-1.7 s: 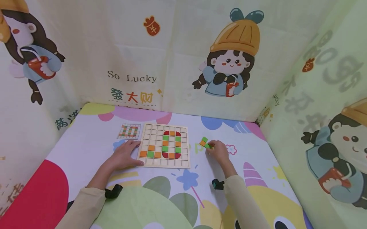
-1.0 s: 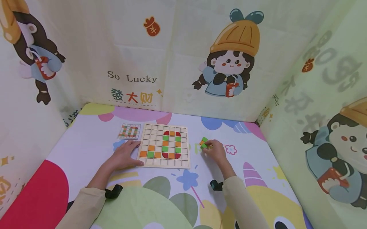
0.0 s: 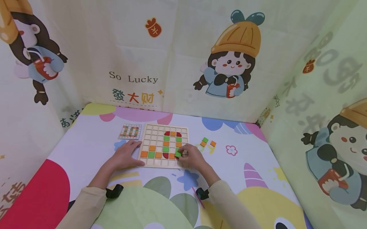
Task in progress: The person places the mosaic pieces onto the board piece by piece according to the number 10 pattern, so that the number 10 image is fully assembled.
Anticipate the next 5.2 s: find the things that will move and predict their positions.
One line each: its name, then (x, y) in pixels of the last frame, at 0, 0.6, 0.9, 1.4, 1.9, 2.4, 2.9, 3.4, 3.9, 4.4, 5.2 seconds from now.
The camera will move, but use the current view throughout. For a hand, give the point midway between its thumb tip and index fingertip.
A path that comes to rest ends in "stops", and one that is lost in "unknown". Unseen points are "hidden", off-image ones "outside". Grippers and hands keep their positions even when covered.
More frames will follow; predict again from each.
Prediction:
green square mosaic tile: (178, 154) (167, 155) (161, 154) (156, 149) (155, 145) stops
right hand: (177, 157) (165, 158) (160, 156) (155, 151) (152, 146) (151, 144) (153, 142) (170, 142) (191, 144) (203, 147) (204, 148)

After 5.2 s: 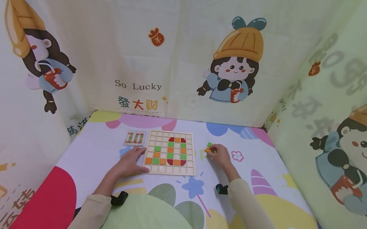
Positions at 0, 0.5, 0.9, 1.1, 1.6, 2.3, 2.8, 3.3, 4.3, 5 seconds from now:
orange square mosaic tile: (208, 150) (205, 150) (199, 149) (193, 149) (182, 149) (169, 148) (161, 148) (159, 144) stops
right hand: (209, 153) (206, 152) (199, 152) (193, 151) (183, 151) (169, 150) (160, 150) (158, 145) (165, 141) (177, 142)

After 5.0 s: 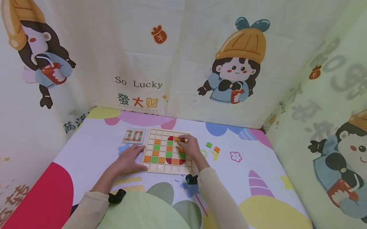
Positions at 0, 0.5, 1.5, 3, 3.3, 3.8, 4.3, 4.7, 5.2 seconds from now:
green square mosaic tile: (209, 145) (209, 145) (209, 145) (203, 145) (196, 143) (187, 142) (181, 140) (176, 139) (171, 140)
right hand: (176, 141) (186, 143) (209, 145) (204, 148) (196, 145) (186, 144) (181, 142) (175, 141) (170, 141)

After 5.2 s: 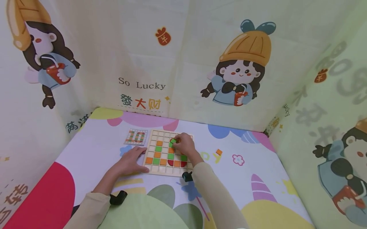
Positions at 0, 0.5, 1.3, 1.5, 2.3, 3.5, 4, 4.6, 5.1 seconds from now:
green square mosaic tile: (173, 141) (165, 140) (160, 137) stops
right hand: (172, 143) (164, 142) (159, 138) (160, 137) (168, 138) (208, 149) (219, 153) (220, 155) (217, 154)

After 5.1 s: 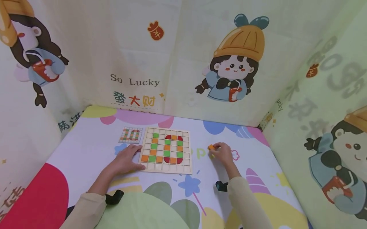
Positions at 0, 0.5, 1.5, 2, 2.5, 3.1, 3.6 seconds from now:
orange square mosaic tile: (211, 147) (200, 144) (171, 137) (165, 136) (159, 137) (153, 137) (149, 135)
right hand: (212, 150) (199, 147) (171, 139) (164, 138) (158, 139) (152, 138) (148, 136)

